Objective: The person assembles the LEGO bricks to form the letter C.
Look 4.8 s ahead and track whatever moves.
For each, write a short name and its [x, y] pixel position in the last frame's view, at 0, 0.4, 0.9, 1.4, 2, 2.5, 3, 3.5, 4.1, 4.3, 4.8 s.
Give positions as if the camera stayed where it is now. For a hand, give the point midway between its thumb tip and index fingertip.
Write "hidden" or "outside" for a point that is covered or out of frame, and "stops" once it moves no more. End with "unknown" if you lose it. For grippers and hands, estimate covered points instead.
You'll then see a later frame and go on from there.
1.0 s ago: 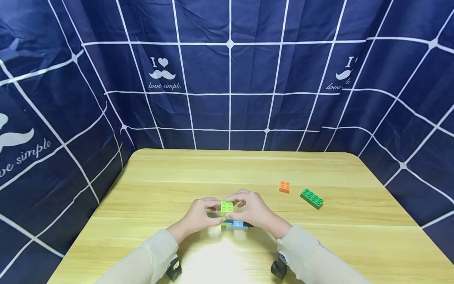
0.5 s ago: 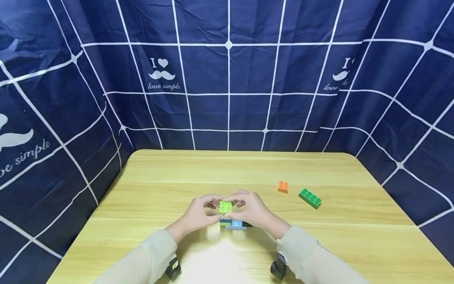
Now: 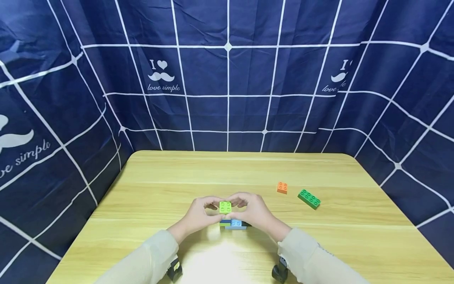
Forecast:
long green LEGO brick: [309, 199] [309, 199] [309, 199] [309, 199] [309, 198] [307, 194] [282, 187] [252, 195] [238, 201] stops
right hand: [232, 210] [245, 206] [289, 194] [315, 194] [316, 198] [313, 194] [289, 187] [257, 196] [242, 204] stops

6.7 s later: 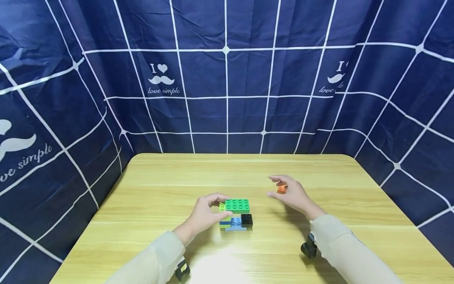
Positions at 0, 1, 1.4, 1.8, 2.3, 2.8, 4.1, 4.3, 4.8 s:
small orange LEGO brick: [282, 189] [282, 189] [278, 191] [262, 198] [251, 210] stops
left hand: [238, 208] [238, 208] [238, 208] [238, 208] [238, 208] [238, 208] [239, 208] [238, 208] [228, 212]
right hand: [275, 186] [289, 190] [285, 192] [268, 200] [255, 213] stops

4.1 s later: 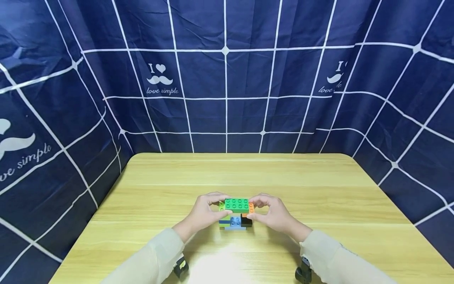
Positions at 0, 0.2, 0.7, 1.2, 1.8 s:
long green LEGO brick: [237, 205] [237, 205] [237, 205] [238, 203] [236, 187]
small orange LEGO brick: [250, 208] [251, 209] [250, 209] [251, 208] [246, 193]
lime, blue and black LEGO assembly: [231, 222] [231, 222] [231, 222] [231, 224] [232, 212]
left hand: [238, 207] [238, 207] [228, 211] [228, 214] [229, 200]
right hand: [254, 212] [254, 212] [254, 212] [255, 209] [255, 194]

